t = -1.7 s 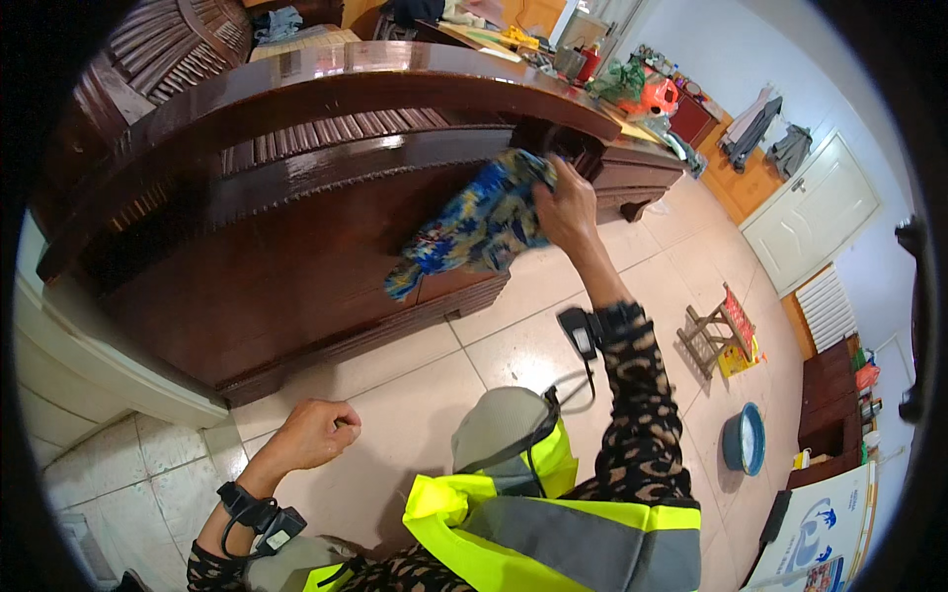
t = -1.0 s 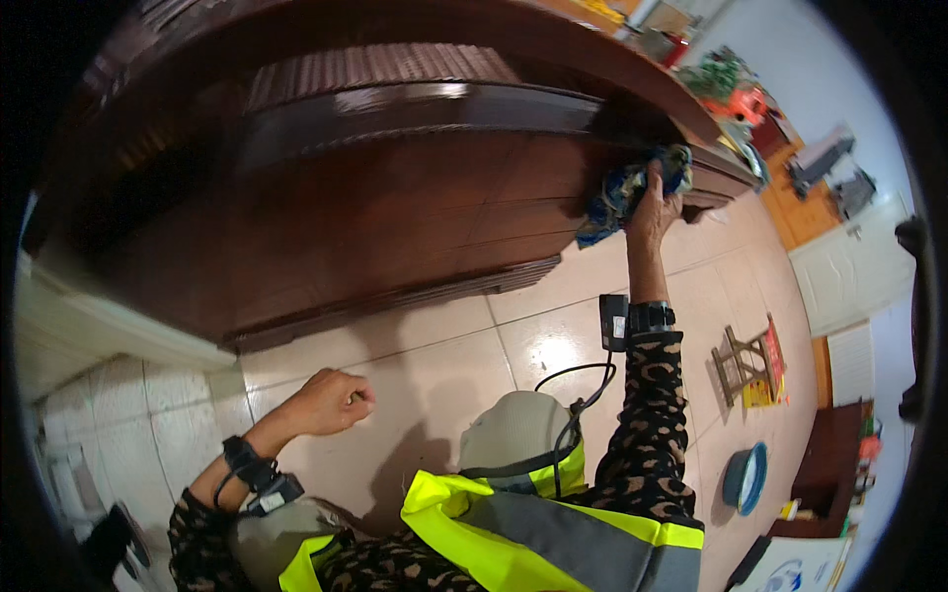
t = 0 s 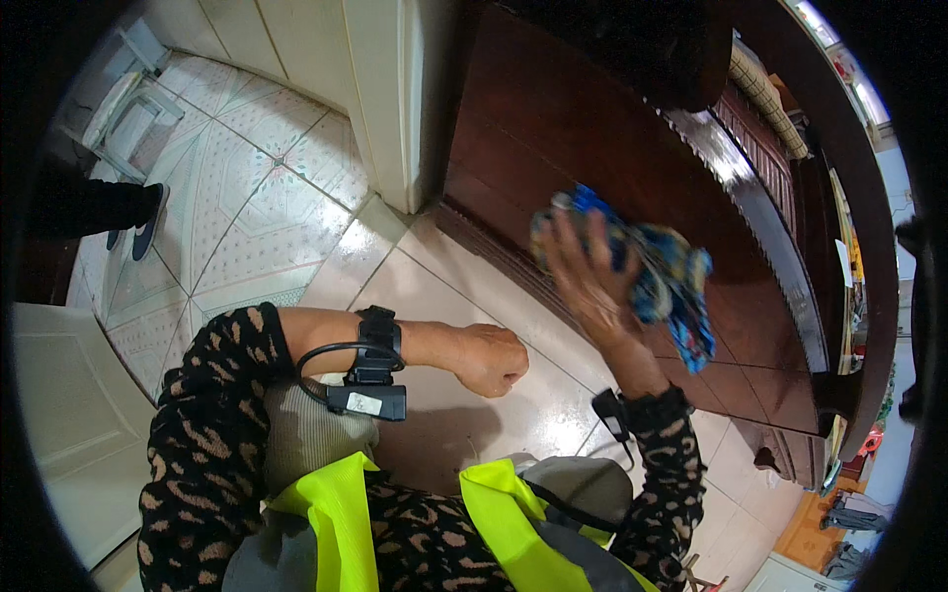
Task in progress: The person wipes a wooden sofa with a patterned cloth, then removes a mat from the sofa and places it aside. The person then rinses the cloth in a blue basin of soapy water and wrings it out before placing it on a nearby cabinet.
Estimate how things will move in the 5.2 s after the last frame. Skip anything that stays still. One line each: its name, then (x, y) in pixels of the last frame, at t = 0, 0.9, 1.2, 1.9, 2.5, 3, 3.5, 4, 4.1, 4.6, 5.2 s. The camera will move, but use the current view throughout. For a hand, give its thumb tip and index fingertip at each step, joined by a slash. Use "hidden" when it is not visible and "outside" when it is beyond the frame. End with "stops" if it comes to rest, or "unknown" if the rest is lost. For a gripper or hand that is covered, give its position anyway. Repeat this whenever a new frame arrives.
blue and yellow patterned cloth: (640, 269) (665, 358) (684, 377) (633, 370) (508, 276) (406, 204) (486, 243) (626, 359) (640, 373) (645, 377) (698, 374)
left hand: (502, 386)/(498, 384) (499, 373)/(495, 368) (494, 346)/(487, 343) (490, 353)/(494, 351) (449, 320)/(454, 321) (417, 286)/(423, 286) (438, 270)/(444, 273) (610, 244)/(620, 234) (649, 257)/(675, 246) (746, 229)/(763, 206) (709, 154)/(707, 132)
right hand: (561, 261)/(543, 227) (638, 355)/(625, 340) (663, 376)/(653, 359) (659, 369)/(672, 373) (536, 268)/(555, 280) (389, 220)/(375, 205) (438, 259)/(436, 243) (602, 363)/(597, 348) (620, 372)/(617, 359) (675, 385)/(678, 388) (718, 372)/(720, 367)

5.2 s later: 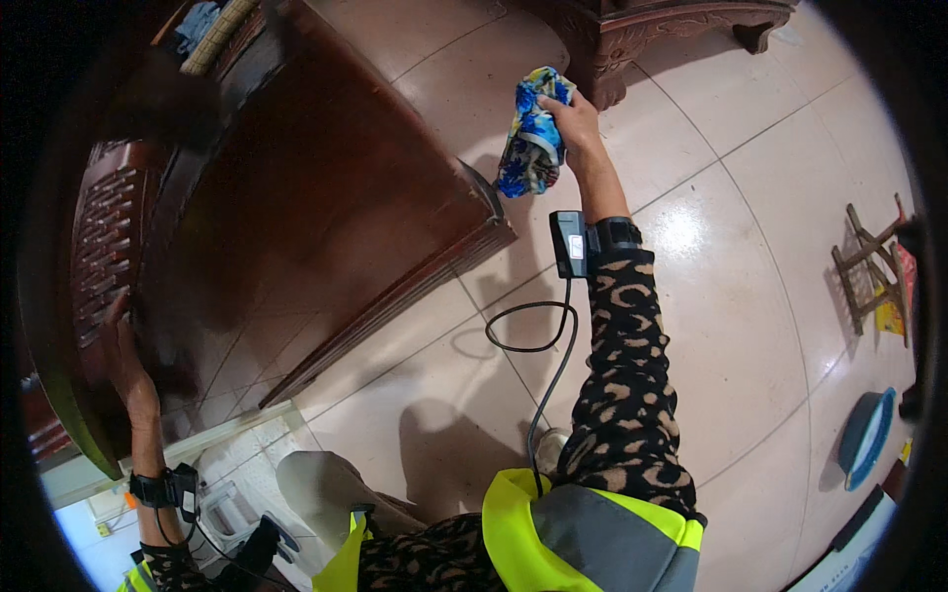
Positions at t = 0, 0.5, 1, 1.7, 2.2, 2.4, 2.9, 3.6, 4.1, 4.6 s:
blue and yellow patterned cloth: (535, 133) (463, 169) (523, 234) (545, 211) (409, 308) (403, 316) (526, 240) (478, 257) (465, 274) (427, 301)
left hand: (122, 327)/(122, 298) (119, 337)/(120, 313) (129, 322)/(124, 290) (146, 358)/(119, 301) (121, 367)/(123, 338) (122, 374)/(112, 326) (131, 373)/(132, 347) (191, 203)/(189, 153) (271, 372)/(269, 353) (391, 394)/(394, 387)
right hand: (537, 98)/(542, 88) (450, 153)/(453, 129) (505, 215)/(519, 177) (566, 199)/(583, 189) (421, 304)/(448, 288) (417, 308)/(433, 292) (539, 230)/(549, 215) (491, 249)/(515, 233) (484, 268)/(489, 261) (436, 293)/(433, 292)

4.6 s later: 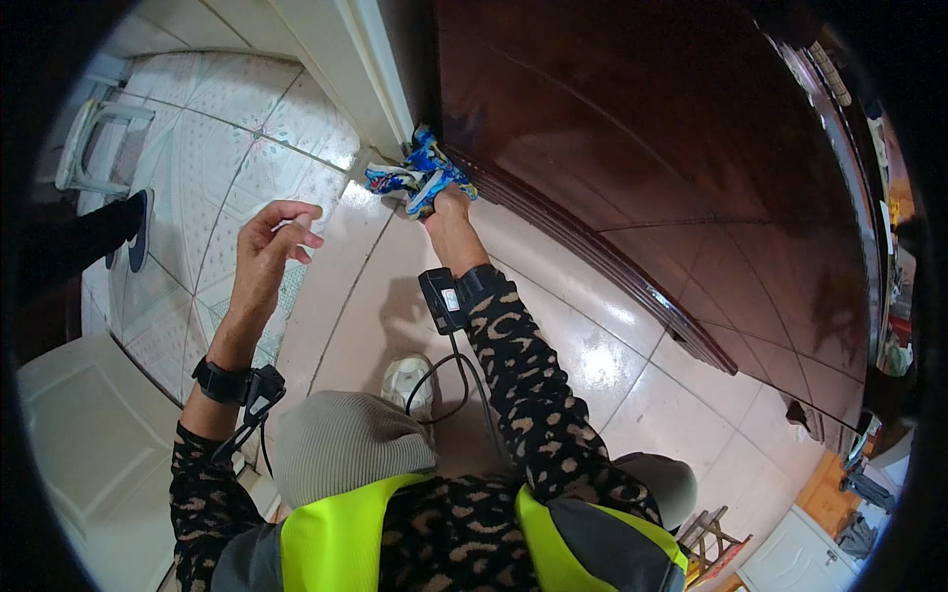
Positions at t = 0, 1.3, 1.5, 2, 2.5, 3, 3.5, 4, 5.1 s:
blue and yellow patterned cloth: (421, 173) (521, 296) (499, 285) (535, 280) (498, 277) (470, 286) (443, 243) (438, 197) (469, 210)
left hand: (303, 217)/(314, 213) (497, 304)/(499, 272) (465, 275)/(475, 262) (521, 280)/(539, 259) (464, 299)/(459, 253) (467, 289)/(471, 262) (425, 247)/(419, 239) (417, 189)/(416, 186) (413, 260)/(424, 263)
right hand: (435, 177)/(433, 174) (541, 269)/(528, 252) (531, 291)/(531, 262) (578, 278)/(518, 255) (522, 271)/(510, 253) (480, 267)/(467, 269) (460, 225)/(442, 226) (449, 191)/(436, 183) (487, 206)/(488, 195)

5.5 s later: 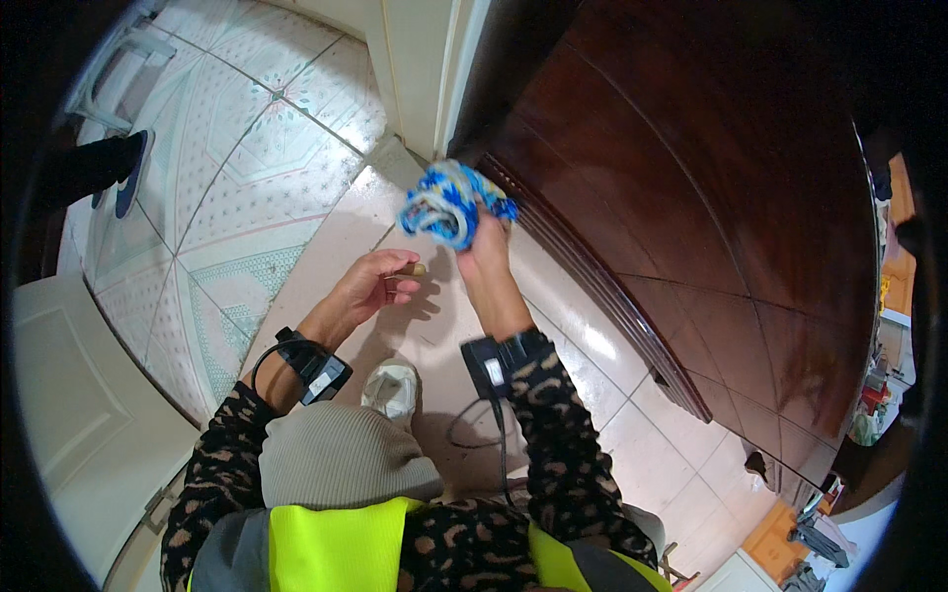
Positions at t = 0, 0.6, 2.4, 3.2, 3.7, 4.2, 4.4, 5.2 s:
blue and yellow patterned cloth: (453, 204) (473, 217) (552, 264) (648, 362) (619, 343) (706, 444) (697, 430) (765, 460)
left hand: (402, 258)/(414, 258) (406, 263)/(417, 265) (426, 255)/(439, 256) (449, 272)/(457, 275) (436, 260)/(444, 262) (436, 259)/(444, 263) (442, 266)/(450, 271) (461, 274)/(468, 278)
right hand: (476, 193)/(479, 189) (490, 209)/(489, 206) (579, 261)/(580, 259) (673, 368)/(669, 358) (649, 337)/(643, 347) (724, 450)/(718, 445) (710, 436)/(704, 424) (752, 443)/(767, 441)

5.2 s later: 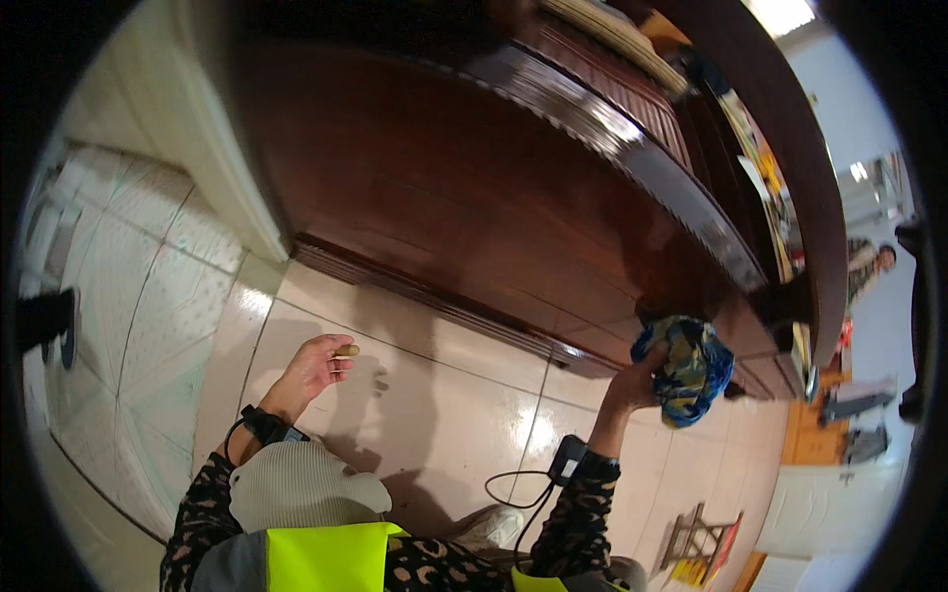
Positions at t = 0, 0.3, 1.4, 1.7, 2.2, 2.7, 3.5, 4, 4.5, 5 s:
blue and yellow patterned cloth: (686, 366) (521, 281) (251, 192) (301, 132) (342, 22) (721, 240) (732, 380) (654, 383) (643, 479) outside
left hand: (338, 339)/(347, 341) (336, 337)/(344, 338) (324, 338)/(336, 335) (324, 337)/(336, 335) (330, 338)/(341, 339) (334, 324)/(342, 323) (347, 270)/(353, 271) (322, 282)/(323, 284) (253, 303)/(252, 311) (559, 388)/(515, 399)
right hand: (659, 358)/(678, 350) (513, 291)/(513, 282) (274, 195)/(247, 179) (347, 149)/(314, 120) (430, 77)/(396, 26) (729, 299)/(741, 245) (718, 379)/(731, 374) (646, 379)/(646, 374) (642, 478)/(643, 484) outside

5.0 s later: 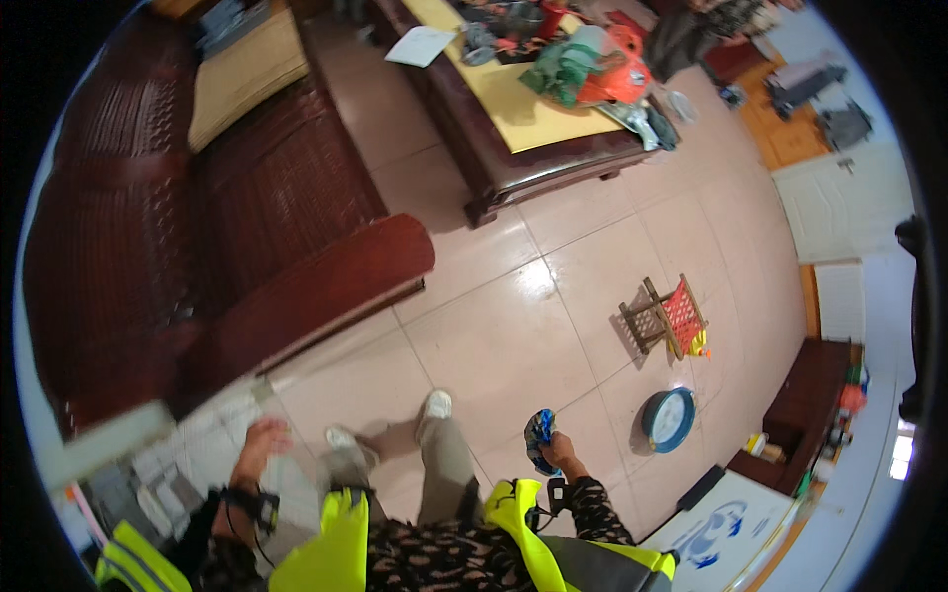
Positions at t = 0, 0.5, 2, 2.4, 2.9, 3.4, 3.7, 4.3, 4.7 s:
blue and yellow patterned cloth: (542, 441) (594, 455) (282, 134) (181, 198) (142, 190) (88, 213) (94, 228) (66, 267) (77, 267)
left hand: (280, 423)/(285, 422) (311, 388)/(312, 383) (301, 179)/(276, 198) (196, 207)/(194, 245) (170, 253)/(185, 267) (178, 296)/(190, 297) (214, 346)/(226, 345) (284, 268)/(304, 273) (299, 244)/(325, 251)
right hand: (539, 444)/(549, 442) (586, 464)/(599, 464) (283, 150)/(286, 161) (170, 201)/(183, 205) (148, 187)/(148, 185) (79, 203)/(86, 213) (64, 213)/(71, 217) (63, 277)/(66, 265) (73, 272)/(73, 270)

